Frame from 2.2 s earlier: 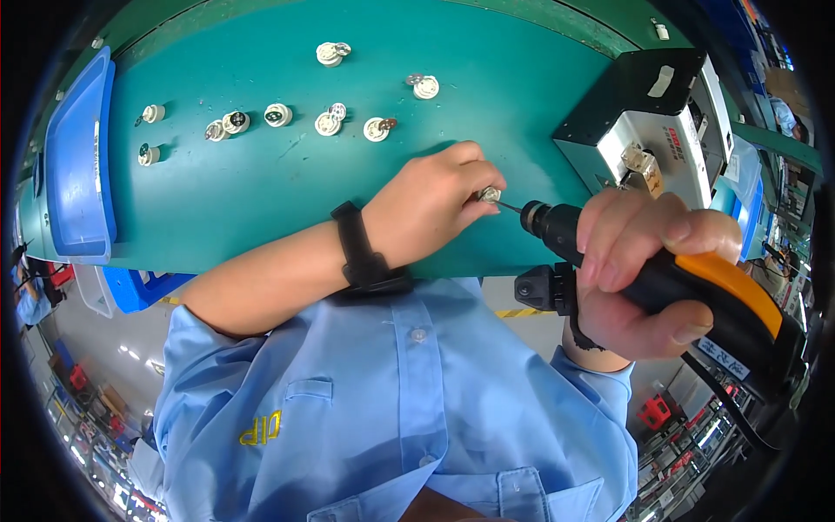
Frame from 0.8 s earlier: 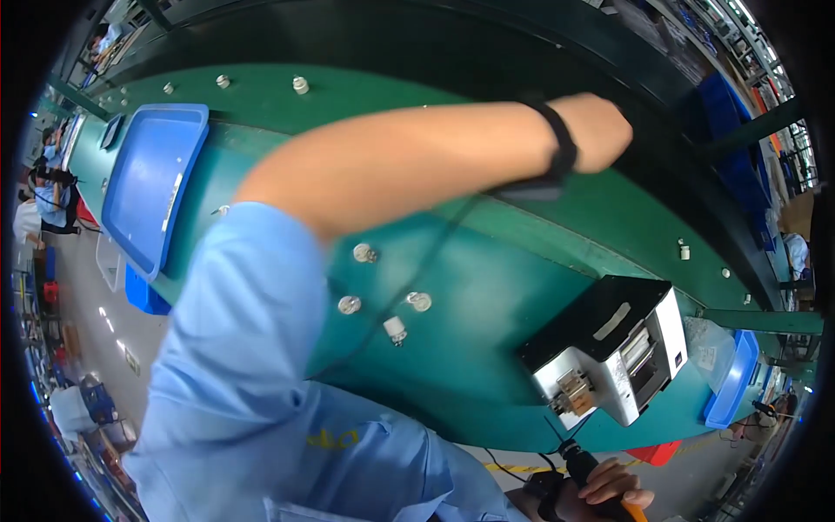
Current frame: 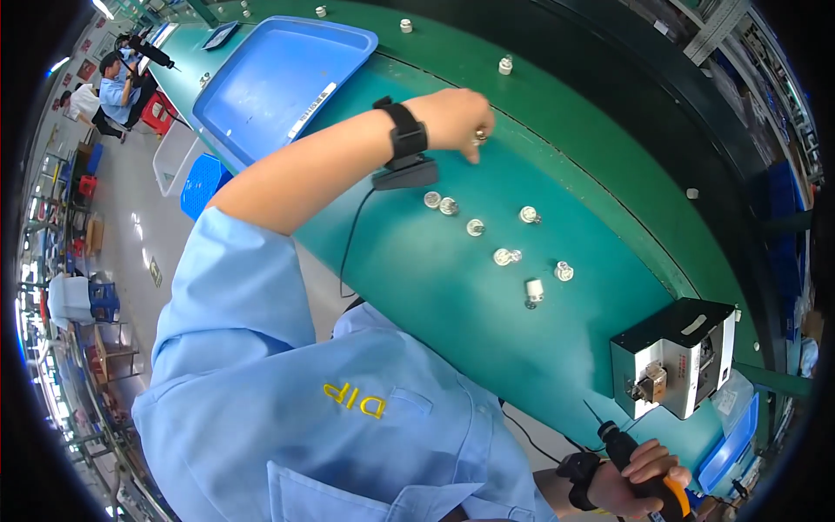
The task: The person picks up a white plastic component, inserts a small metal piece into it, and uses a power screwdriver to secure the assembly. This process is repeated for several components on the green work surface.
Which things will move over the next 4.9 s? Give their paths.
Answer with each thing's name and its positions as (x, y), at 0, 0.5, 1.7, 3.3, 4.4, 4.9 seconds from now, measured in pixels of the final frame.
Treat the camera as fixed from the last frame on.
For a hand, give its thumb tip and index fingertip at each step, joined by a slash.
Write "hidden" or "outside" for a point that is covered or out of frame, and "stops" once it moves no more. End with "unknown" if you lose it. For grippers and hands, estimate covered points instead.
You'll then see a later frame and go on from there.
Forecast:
black and orange power screwdriver: (642, 470) (632, 478) (639, 504) (638, 424) (665, 486) (698, 448)
white plastic component: (480, 134) (444, 145) stops
white plastic component: (505, 64) (521, 69) hidden (552, 354) (555, 358) (561, 361)
left hand: (477, 166)/(481, 143) (520, 85)/(524, 64) (544, 349)/(555, 338) (540, 361)/(550, 353) stops
right hand: (657, 513)/(678, 473) (644, 515)/(667, 475) outside/(670, 486) (666, 482)/(679, 418) outside/(704, 489) (720, 469)/(725, 434)

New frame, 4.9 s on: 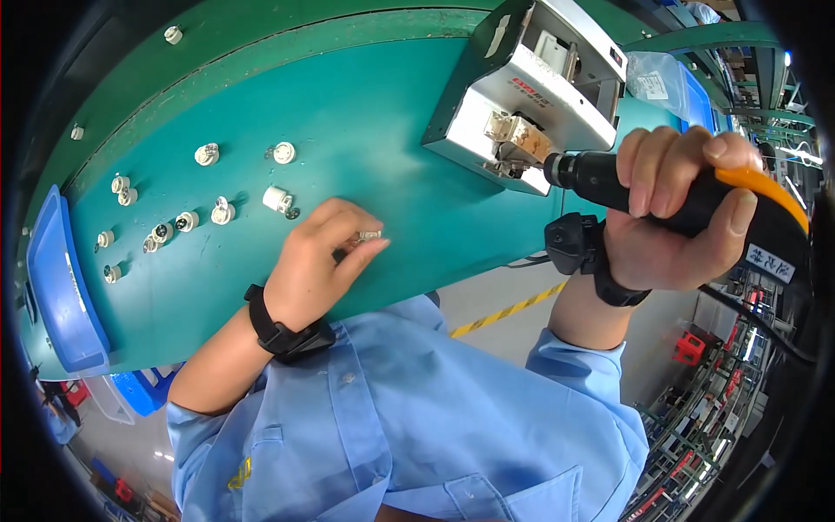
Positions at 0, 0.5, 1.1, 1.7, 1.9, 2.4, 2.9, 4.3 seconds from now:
black and orange power screwdriver: (678, 202) (577, 261) (434, 302) (409, 325) (451, 301) (690, 268) (702, 219) (465, 294)
white plastic component: (369, 236) (364, 240) (348, 240) (344, 245) (330, 252) (274, 89) outside hidden
white plastic component: (174, 34) (174, 34) (174, 34) (174, 34) (174, 34) (174, 34) (370, 195) (352, 244)
left hand: (376, 244)/(375, 230) (379, 243)/(381, 224) (383, 244)/(385, 223) (384, 243)/(386, 224) (377, 235)/(380, 216) outside (361, 201)/(366, 177) (391, 247)/(388, 227)
right hand: (752, 218)/(715, 154) (731, 314)/(664, 209) (493, 404)/(435, 266) (435, 417)/(407, 253) (482, 421)/(499, 257) (736, 339)/(726, 225) (783, 270)/(764, 188) (529, 383)/(471, 250)

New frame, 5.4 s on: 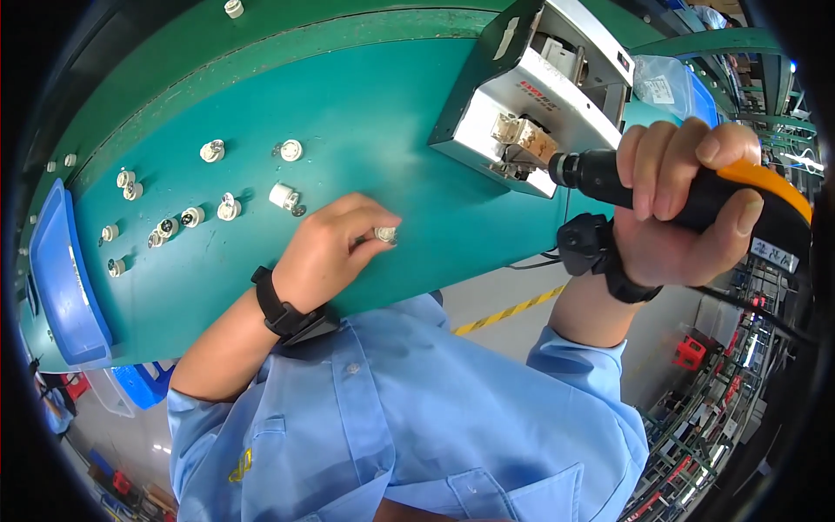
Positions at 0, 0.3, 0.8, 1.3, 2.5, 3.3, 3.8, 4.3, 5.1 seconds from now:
black and orange power screwdriver: (681, 196) (637, 158) (488, 286) (426, 287) (697, 231) (598, 249) (472, 260) (512, 281) (481, 263)
white plastic component: (385, 235) (389, 231) (397, 231) (402, 228) hidden hidden hidden hidden hidden
white plastic component: (234, 8) hidden hidden hidden (401, 129) (348, 239) (322, 243) (306, 244) (325, 244)
left hand: (383, 244)/(394, 224) (388, 243)/(395, 222) (395, 243)/(399, 223) (397, 242)/(400, 224) (370, 152)/(380, 139) (387, 235)/(388, 212) (389, 237)/(385, 212) (397, 239)/(392, 214) (389, 238)/(386, 217)
right hand: (761, 217)/(717, 149) (745, 156)/(682, 91) (576, 374)/(494, 234) (465, 402)/(437, 250) (768, 304)/(757, 186) (741, 272)/(676, 157) (605, 384)/(483, 211) (655, 425)/(594, 261) (618, 373)/(501, 197)

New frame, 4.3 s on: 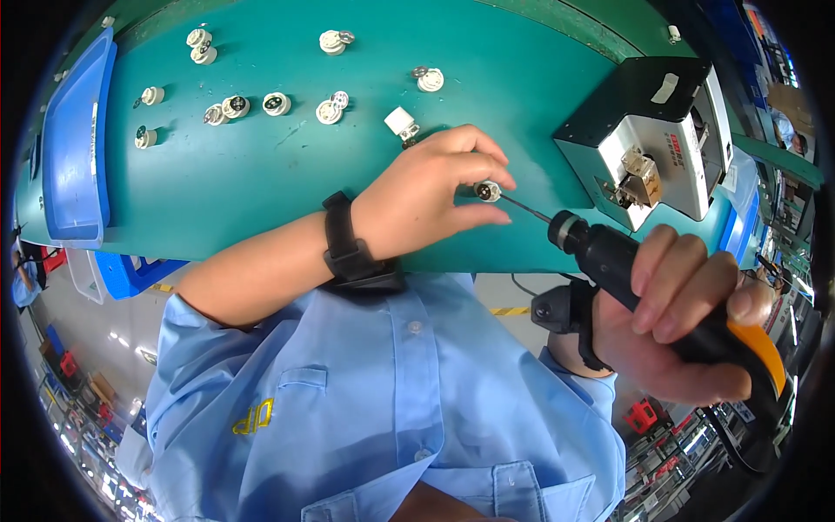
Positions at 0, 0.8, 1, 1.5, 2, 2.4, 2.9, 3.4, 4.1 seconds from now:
black and orange power screwdriver: (672, 300) (669, 279) (663, 269) (685, 280) (740, 285) (759, 237) (756, 229) (668, 301) (715, 341)
left hand: (498, 213)/(506, 187) (484, 207)/(490, 186) (483, 207)/(489, 187) (486, 204)/(488, 188) (476, 203)/(488, 189) (470, 202)/(491, 188) (478, 200)/(497, 185) (489, 205)/(499, 187) (523, 131)/(532, 117)
right hand: (723, 423)/(745, 306) (719, 382)/(718, 245) (715, 360)/(691, 231) (717, 378)/(701, 226) (775, 340)/(780, 276) (801, 267)/(785, 213) (807, 244)/(784, 193) (701, 386)/(700, 263) (727, 444)/(763, 363)

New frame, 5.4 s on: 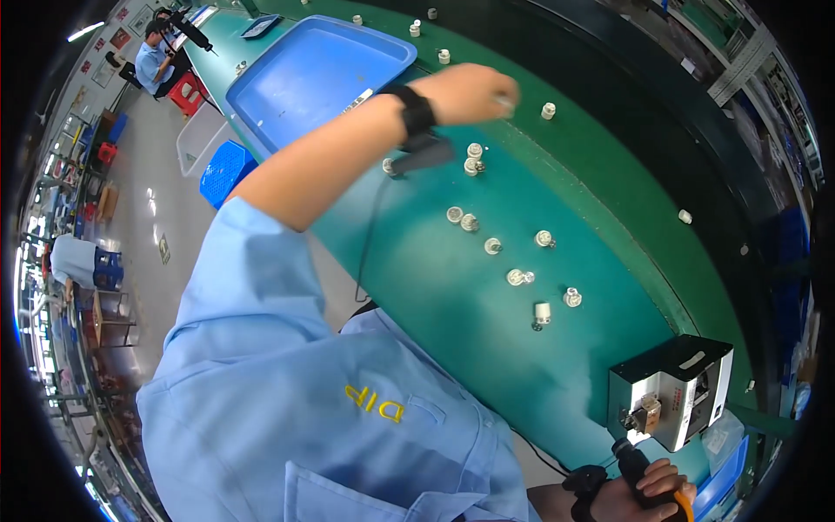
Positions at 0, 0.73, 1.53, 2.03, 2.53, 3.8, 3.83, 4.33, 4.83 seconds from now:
black and orange power screwdriver: (652, 485) (649, 488) (646, 490) (635, 500) (640, 489) (620, 512) (618, 514) (615, 519) outside
white plastic component: (444, 56) (444, 56) (461, 78) (470, 92) (459, 142) stops
left hand: (507, 109)/(514, 103) (560, 124)/(563, 100) (480, 77)/(473, 74) (464, 104)/(472, 88) (487, 109)/(492, 89) (527, 314)/(558, 306) (529, 320)/(556, 315) (525, 298)/(544, 293) (561, 296)/(578, 291)

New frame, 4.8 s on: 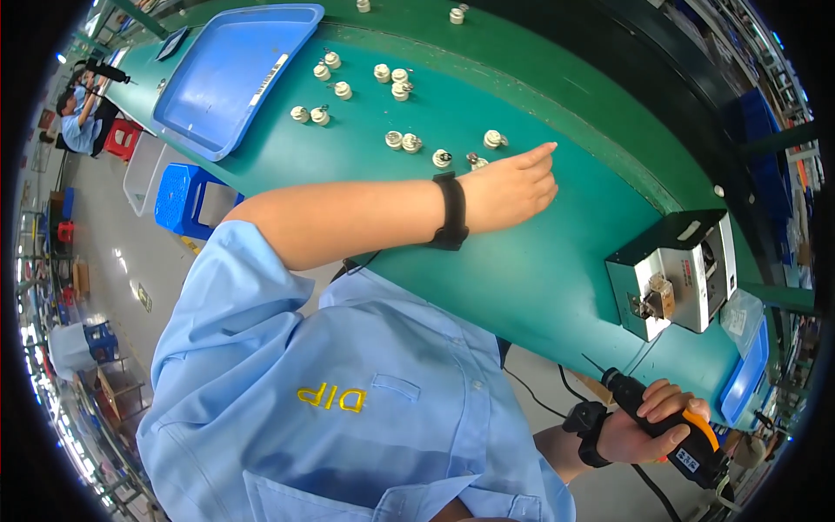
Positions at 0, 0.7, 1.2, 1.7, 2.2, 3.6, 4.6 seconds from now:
black and orange power screwdriver: (665, 424) (664, 407) (663, 403) (671, 403) (681, 407) (667, 377) (714, 410)
white plastic component: (457, 16) (457, 16) (457, 16) (457, 16) hidden (369, 88) (612, 238)
left hand: (530, 196)/(547, 187) (498, 169)/(505, 162) (456, 132)/(461, 127) (445, 123)/(448, 114) (538, 54)/(528, 30) (387, 113)/(385, 93) (551, 229)/(570, 221)
right hand: (684, 432)/(694, 401) (689, 409)/(694, 383) (688, 404)/(692, 379) (683, 407)/(690, 379) (687, 405)/(692, 380) (693, 383)/(697, 351) (736, 459)/(751, 404)

